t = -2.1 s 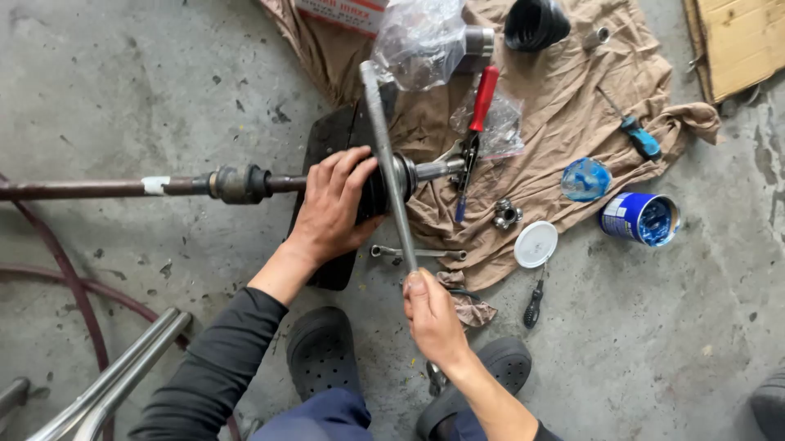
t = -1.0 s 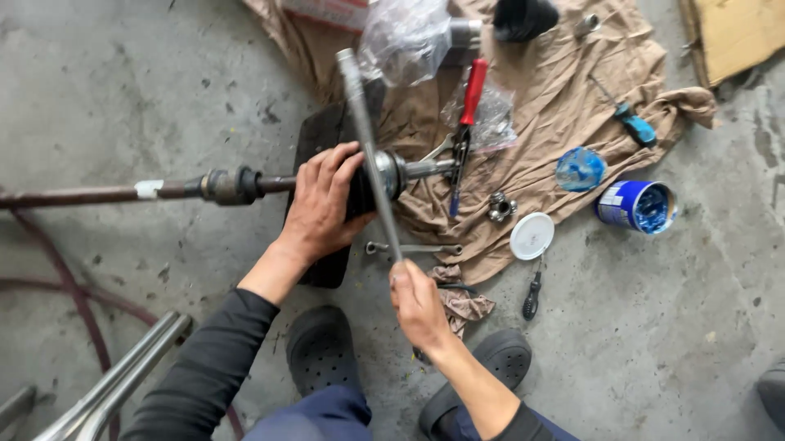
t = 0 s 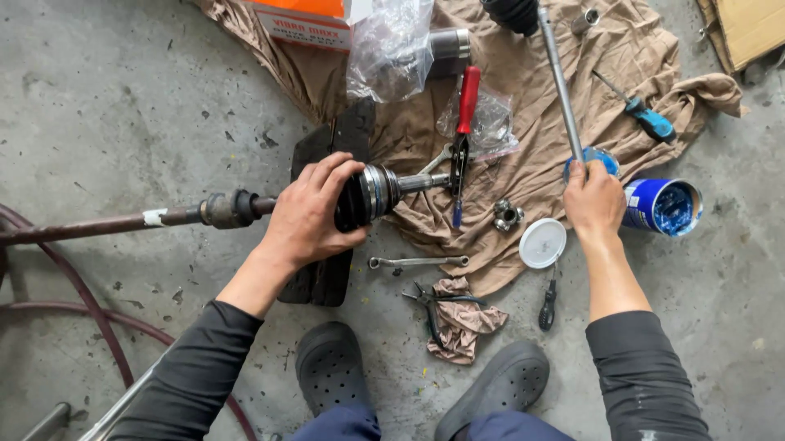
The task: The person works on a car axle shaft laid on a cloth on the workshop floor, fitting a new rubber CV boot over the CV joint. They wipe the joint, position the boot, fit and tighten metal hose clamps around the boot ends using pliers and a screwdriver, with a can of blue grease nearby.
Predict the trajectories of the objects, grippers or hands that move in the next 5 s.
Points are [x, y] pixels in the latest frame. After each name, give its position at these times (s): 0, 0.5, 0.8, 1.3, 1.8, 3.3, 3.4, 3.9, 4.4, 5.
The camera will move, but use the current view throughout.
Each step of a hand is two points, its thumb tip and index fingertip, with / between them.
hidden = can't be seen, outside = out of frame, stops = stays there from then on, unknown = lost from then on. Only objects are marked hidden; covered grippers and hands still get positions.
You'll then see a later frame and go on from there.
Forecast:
axle shaft with black CV boot: [243, 208] [240, 210] [239, 206] [240, 207] [217, 205] [194, 225] [192, 225] [193, 223] [197, 220] [205, 213]
left hand: [359, 229]/[357, 163] [353, 234]/[345, 174] [353, 226]/[342, 178] [350, 227]/[343, 180] [214, 215]/[176, 201] [328, 207]/[349, 216] [336, 207]/[355, 220] [328, 208]/[351, 213] [325, 209]/[344, 213] [305, 217]/[330, 216]
right hand: [575, 163]/[583, 171] [402, 208]/[393, 195] [406, 198]/[405, 190] [410, 200]/[408, 189] [410, 198]/[409, 192] [411, 196]/[413, 187] [414, 199]/[413, 190] [415, 200]/[415, 193] [411, 199]/[412, 190] [409, 190]/[404, 181]

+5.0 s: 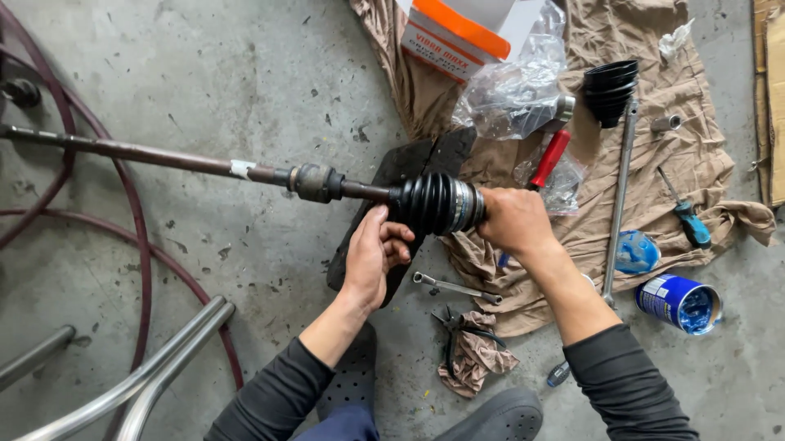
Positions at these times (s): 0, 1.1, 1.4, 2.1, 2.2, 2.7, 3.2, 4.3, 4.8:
axle shaft with black CV boot: [303, 180] [346, 213] [346, 213] [346, 213] [346, 213] [346, 213] [346, 213] [344, 244] [377, 271]
small beige rag: [473, 354] [498, 372] [506, 363] [523, 317] [523, 320] [486, 308] [501, 291] [496, 295] [496, 295]
black-handled cutting pliers: [455, 328] [486, 346] [496, 326] [517, 284] stops
left hand: [378, 209]/[399, 215] [502, 379]/[504, 340] [526, 359]/[521, 326] [533, 343]/[537, 305] [525, 352]/[537, 315] [488, 308]/[498, 298] [477, 335]/[512, 315] [381, 227]/[363, 207] [439, 244]/[421, 208]
right hand: [479, 211]/[476, 201] [531, 383]/[525, 376] [547, 361]/[534, 370] [583, 351]/[549, 343] [600, 347]/[580, 377] [509, 331]/[506, 294] [571, 286]/[556, 302] [521, 202]/[522, 193] [542, 190]/[535, 171]

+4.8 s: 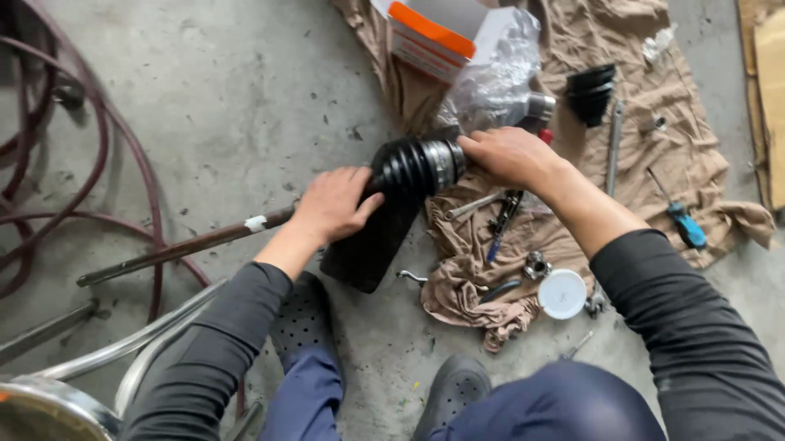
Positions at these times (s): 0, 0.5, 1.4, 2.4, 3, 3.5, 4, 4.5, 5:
axle shaft with black CV boot: [313, 206] [305, 185] [281, 182] [310, 169] [331, 166] [302, 173] stops
small clear zip bag: [506, 151] [506, 151] [506, 151] [506, 151] [538, 161] [582, 189] [646, 134] [481, 139] [444, 223]
small metal boot clamp: hidden hidden hidden hidden hidden hidden hidden [466, 161] [442, 238]
left hand: [381, 205]/[367, 175] [383, 161]/[379, 153] [368, 149]/[372, 159] [370, 152]/[369, 150] [375, 153]/[366, 118] [582, 314]/[586, 300] [586, 193]/[607, 160] [434, 149]/[449, 157] [415, 227]/[411, 218]
right hand: [478, 166]/[469, 148] [461, 153]/[453, 129] [454, 139]/[433, 111] [543, 136]/[545, 127] [549, 181]/[566, 172] [590, 178]/[609, 169] [649, 167]/[671, 160] [504, 162]/[503, 140] [465, 220]/[466, 217]

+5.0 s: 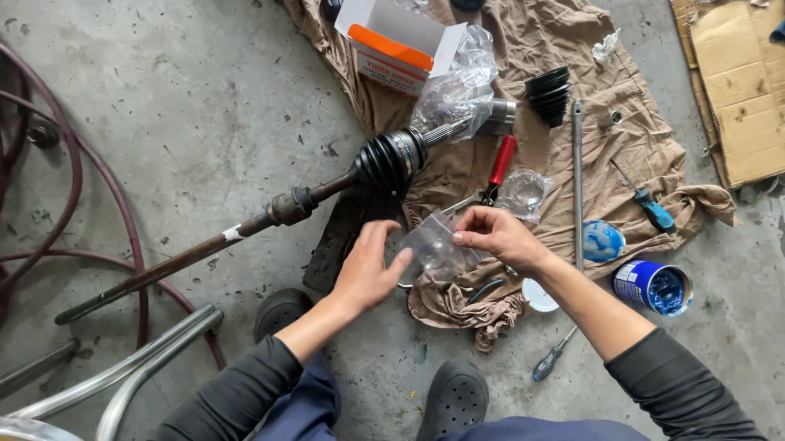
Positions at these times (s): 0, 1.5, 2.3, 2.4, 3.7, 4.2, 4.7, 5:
small clear zip bag: [438, 249] [420, 232] [418, 234] [417, 234] [430, 240] [442, 219] [440, 238] [443, 228]
small metal boot clamp: [434, 257] hidden hidden hidden hidden [431, 224] [443, 240] [482, 229]
left hand: [407, 251]/[402, 241] [424, 232]/[422, 229] [420, 238]/[421, 238] [419, 238]/[421, 238] [422, 242]/[424, 239] [408, 227]/[414, 216] [416, 235]/[410, 232] [413, 223]/[409, 221]
right hand: [457, 238]/[457, 234] [436, 240]/[426, 230] [432, 243]/[428, 236] [433, 242]/[429, 236] [435, 238]/[428, 226] [455, 231]/[442, 213] [449, 240]/[436, 234] [496, 226]/[483, 222]

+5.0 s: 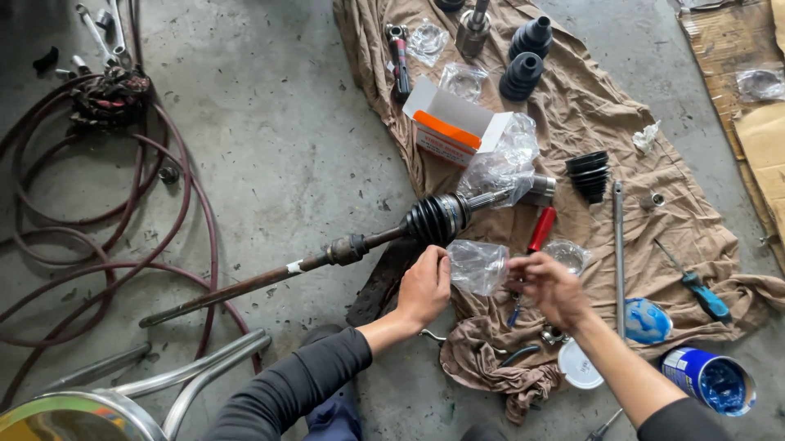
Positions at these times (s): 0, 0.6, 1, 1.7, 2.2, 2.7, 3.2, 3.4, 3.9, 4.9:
small clear zip bag: [477, 266] [531, 248] stops
small metal boot clamp: [515, 272] [471, 246] [433, 218] [436, 218] [427, 223] [414, 226] stops
left hand: [449, 259]/[446, 258] [467, 251]/[467, 242] [427, 235]/[422, 212] [427, 236]/[429, 212] [423, 232]/[422, 233] [406, 219]/[404, 224] [406, 215]/[407, 220] [404, 216]/[406, 219] [404, 216]/[403, 223] [399, 212]/[402, 214]
right hand: [529, 270]/[515, 266] [485, 236]/[474, 234] [450, 213]/[436, 214] [445, 211]/[431, 217] [434, 217]/[425, 212] [421, 239]/[427, 217] [424, 230]/[431, 221] stops

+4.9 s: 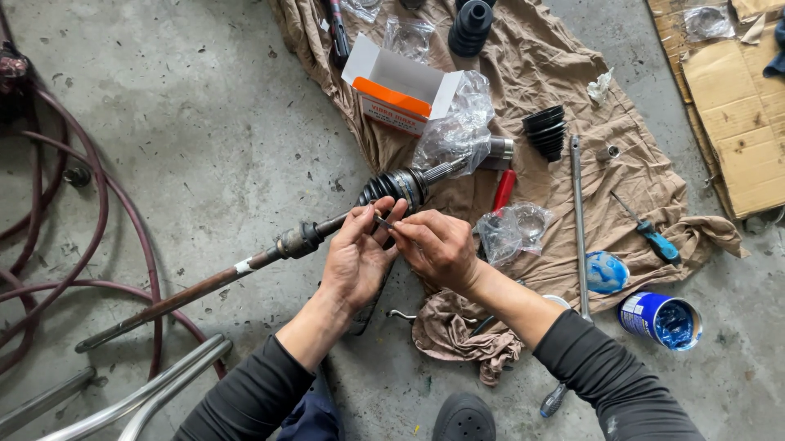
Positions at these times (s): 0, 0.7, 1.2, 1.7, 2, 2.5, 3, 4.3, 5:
small metal boot clamp: [383, 219] [382, 217] [392, 218] [390, 225] [362, 267] [348, 259] [346, 256] [344, 220] [353, 264]
left hand: [364, 211]/[367, 212] [357, 218]/[366, 215] [368, 222]/[378, 214] [367, 226]/[375, 219] [348, 280]/[353, 275] [330, 263]/[333, 264] [323, 257]/[328, 258] [336, 239]/[351, 241] [332, 242]/[337, 256]
right hand: [392, 231]/[400, 225] [414, 232]/[421, 219] [407, 241]/[395, 234] [401, 248]/[394, 249] [380, 278]/[376, 283] [358, 275]/[356, 281] [357, 271]/[354, 274] [354, 264]/[358, 244] [365, 292]/[373, 288]

